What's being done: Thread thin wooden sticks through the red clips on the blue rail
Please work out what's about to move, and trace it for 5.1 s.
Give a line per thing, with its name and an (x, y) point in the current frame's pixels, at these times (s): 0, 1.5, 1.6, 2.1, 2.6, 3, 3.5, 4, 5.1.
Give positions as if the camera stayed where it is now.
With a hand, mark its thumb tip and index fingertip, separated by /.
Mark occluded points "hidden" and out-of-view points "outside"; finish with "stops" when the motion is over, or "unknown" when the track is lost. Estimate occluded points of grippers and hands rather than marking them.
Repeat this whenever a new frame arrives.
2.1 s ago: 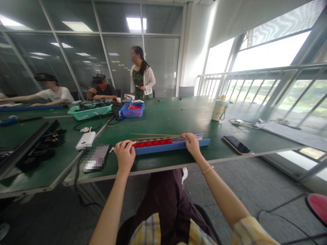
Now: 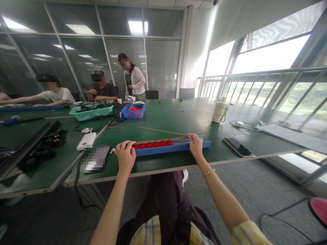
thin wooden stick: (163, 131) (160, 138) stops

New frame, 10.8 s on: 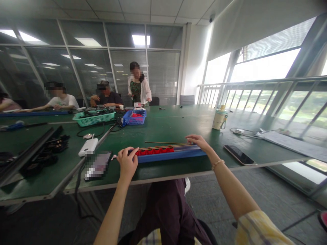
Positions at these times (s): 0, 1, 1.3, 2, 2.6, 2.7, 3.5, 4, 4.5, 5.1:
thin wooden stick: (164, 146) (164, 146) (164, 145) (166, 143) (169, 139) (169, 137) (168, 142) stops
right hand: (188, 139)/(185, 139) (187, 142)/(188, 146) (188, 139)/(190, 144) (193, 134)/(194, 140) (194, 133)/(195, 139) (194, 133)/(194, 139) (189, 141)/(188, 141) (192, 142)/(189, 143) (221, 145)/(223, 144) (180, 134)/(179, 137)

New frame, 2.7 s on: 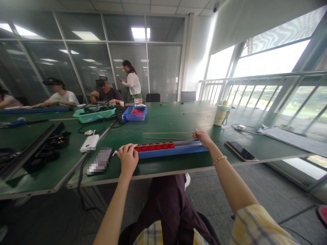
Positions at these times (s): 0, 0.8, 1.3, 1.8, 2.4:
thin wooden stick: (169, 133) (169, 138) stops
right hand: (195, 129)/(195, 135) (190, 137)/(188, 136) (193, 138)/(190, 139) (222, 141)/(224, 140) (181, 130)/(180, 132)

